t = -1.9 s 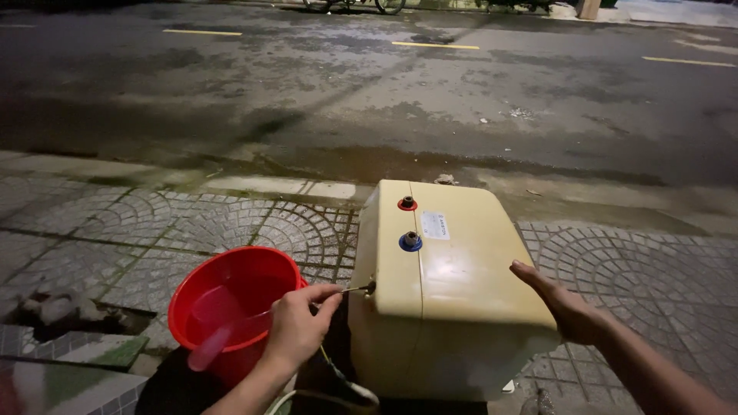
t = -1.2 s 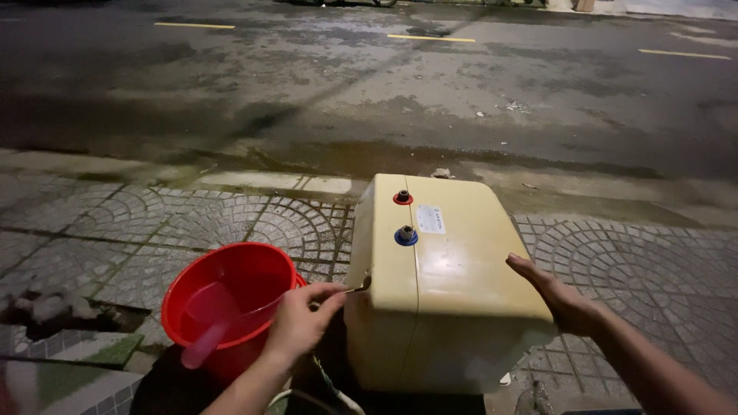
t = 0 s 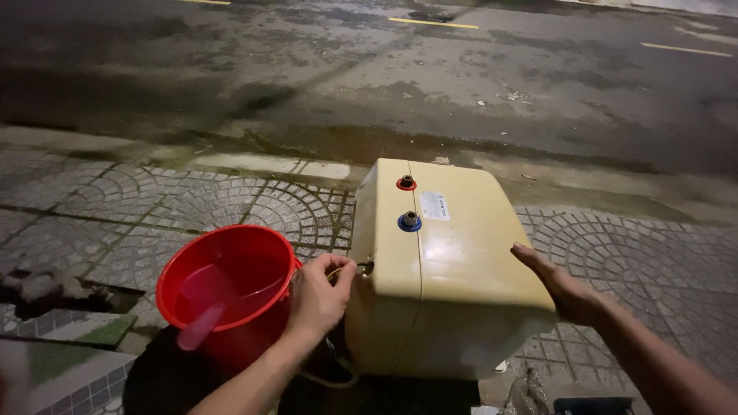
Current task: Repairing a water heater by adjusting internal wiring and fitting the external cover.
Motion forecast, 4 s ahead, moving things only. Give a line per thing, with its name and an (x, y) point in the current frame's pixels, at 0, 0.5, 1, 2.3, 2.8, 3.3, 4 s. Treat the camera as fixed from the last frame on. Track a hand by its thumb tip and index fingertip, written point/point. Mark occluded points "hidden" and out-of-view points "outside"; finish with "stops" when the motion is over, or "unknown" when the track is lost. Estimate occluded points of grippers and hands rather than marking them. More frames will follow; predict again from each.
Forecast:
left hand: (351, 265)/(350, 268) (357, 274)/(356, 278) (360, 269)/(354, 270) (370, 263)/(365, 270) stops
right hand: (517, 247)/(503, 248) (517, 245)/(489, 256) (493, 240)/(495, 272) (512, 261)/(517, 306) (522, 261)/(510, 274) (522, 262)/(510, 280) (522, 264)/(511, 289)

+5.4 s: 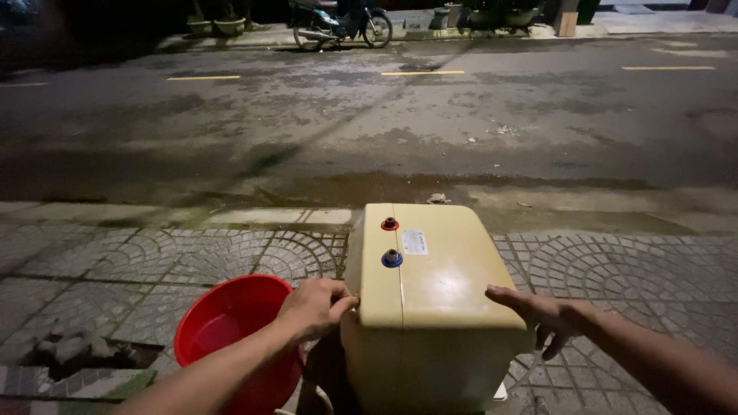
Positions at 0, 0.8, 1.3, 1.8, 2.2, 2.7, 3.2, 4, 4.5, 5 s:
white cable with exposed wires: (309, 378) (309, 388) (309, 391) (314, 392) (312, 391) (315, 393) (314, 388) (321, 397) (322, 390) (322, 389)
right hand: (492, 289)/(495, 296) (493, 288)/(493, 300) (492, 289)/(491, 299) (493, 288)/(493, 297) (490, 289)/(491, 310) (492, 290)/(499, 309) (491, 289)/(496, 302) (400, 308)/(353, 303) (372, 348)/(357, 293) (370, 346)/(357, 295)

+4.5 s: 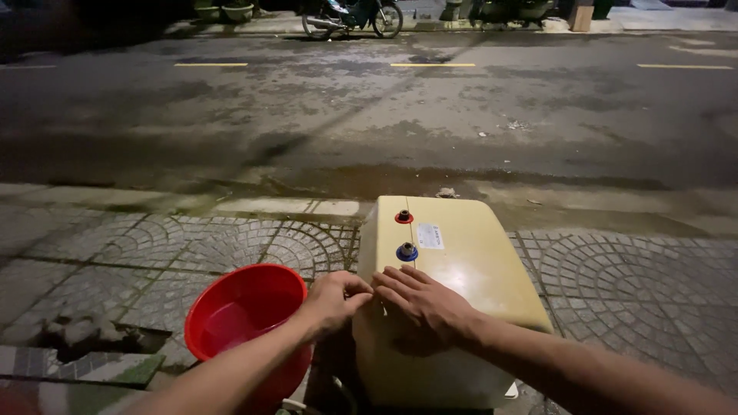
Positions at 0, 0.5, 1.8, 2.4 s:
white cable with exposed wires: (337, 383) (337, 382) (328, 365) (376, 289)
left hand: (370, 295)/(372, 294) (371, 296)/(373, 297) (368, 255)/(370, 249) (354, 187)/(361, 181)
right hand: (388, 343)/(373, 287) (386, 341)/(373, 289) (359, 284)/(358, 236) (377, 309)/(362, 327)

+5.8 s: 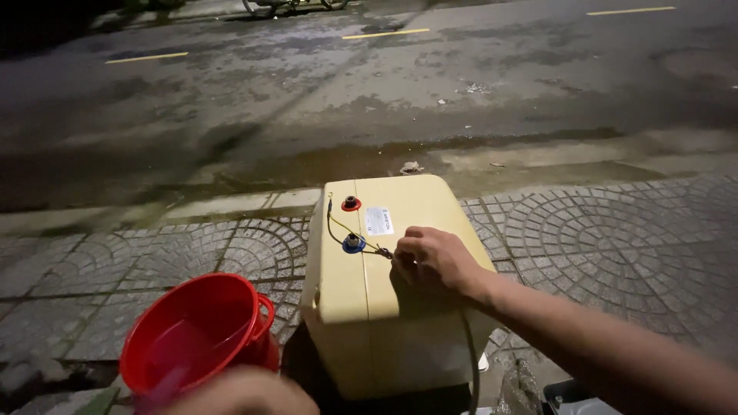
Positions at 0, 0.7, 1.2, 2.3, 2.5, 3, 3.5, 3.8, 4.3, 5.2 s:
white cable with exposed wires: (398, 261) (400, 249) (404, 249) (408, 242) (409, 244) (411, 241) (407, 240) (408, 239) (408, 240) (400, 239)
screwdriver with blue and orange handle: hidden (361, 218) (369, 251) (372, 235) (351, 147) (377, 233) (369, 171) (373, 213) (366, 147) (372, 306)
left hand: (271, 412)/(296, 414) (333, 268)/(336, 293) (346, 284)/(339, 296) (348, 280)/(345, 292) (333, 224)/(342, 228) (343, 263)/(347, 266) (330, 216)/(334, 219) (342, 254)/(338, 269) (340, 231)/(338, 235) (320, 344)/(310, 364)
right hand: (397, 256)/(405, 258) (404, 254)/(416, 257) (403, 257)/(415, 255) (409, 246)/(418, 252) (408, 245)/(419, 253) (408, 243)/(420, 249) (409, 243)/(419, 249) (406, 242)/(418, 250) (408, 243)/(419, 250) (403, 245)/(414, 247)

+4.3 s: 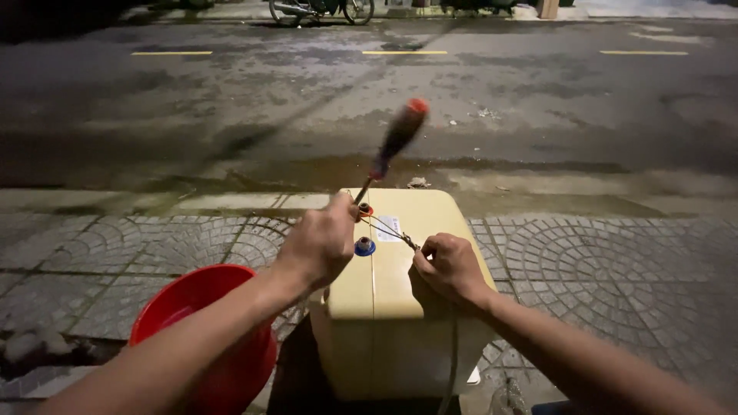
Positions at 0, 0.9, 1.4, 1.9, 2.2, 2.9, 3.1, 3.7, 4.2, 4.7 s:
white cable with exposed wires: (414, 247) (407, 245) (414, 231) (352, 287) (325, 254) (305, 281) (309, 281) (298, 324) (306, 332) (270, 347)
screwdriver with blue and orange handle: (386, 156) (377, 304) hidden hidden hidden hidden hidden hidden hidden hidden
left hand: (356, 230)/(352, 234) (327, 333)/(315, 352) (339, 380)/(350, 384) (354, 206)/(368, 216) (346, 225)/(360, 242) (331, 253)/(358, 243) (309, 267)/(323, 262) (285, 271)/(288, 266) (313, 262)/(314, 256) (328, 256)/(327, 250)
right hand: (414, 250)/(424, 257) (410, 251)/(419, 254) (417, 235)/(417, 237) (355, 263)/(362, 266) (395, 203)/(420, 169) (374, 248)/(368, 229) (378, 295)/(363, 251) (382, 295)/(354, 250) (375, 275)/(349, 240) (377, 274)/(348, 242)

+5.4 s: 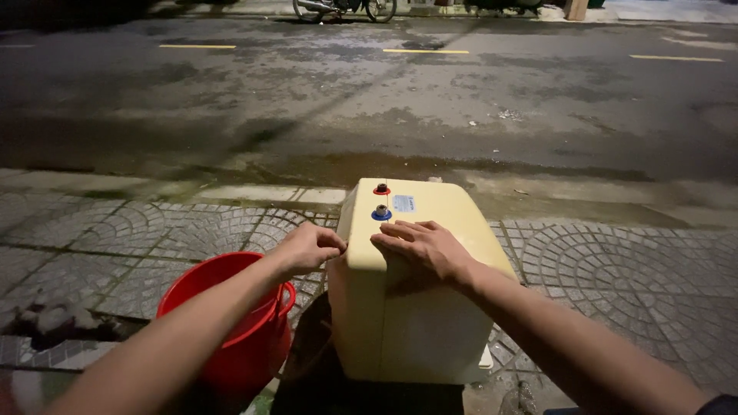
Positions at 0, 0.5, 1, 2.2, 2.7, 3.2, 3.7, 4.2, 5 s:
white cable with exposed wires: (323, 325) (326, 329) (326, 327) (325, 327) (325, 326) (326, 326) (292, 335) (325, 329) (321, 351)
left hand: (340, 254)/(348, 249) (341, 252)/(343, 248) (345, 253)/(347, 250) (337, 258)/(343, 250) (338, 257)/(345, 249) (337, 257)/(337, 255) (341, 257)/(340, 254) (342, 259)/(345, 253) (346, 295)/(342, 291)
right hand: (394, 288)/(373, 238) (397, 280)/(369, 237) (397, 273)/(372, 237) (395, 287)/(372, 238) (397, 265)/(368, 239) (397, 258)/(367, 239) (392, 284)/(371, 239) (393, 268)/(368, 243) (382, 303)/(367, 279)

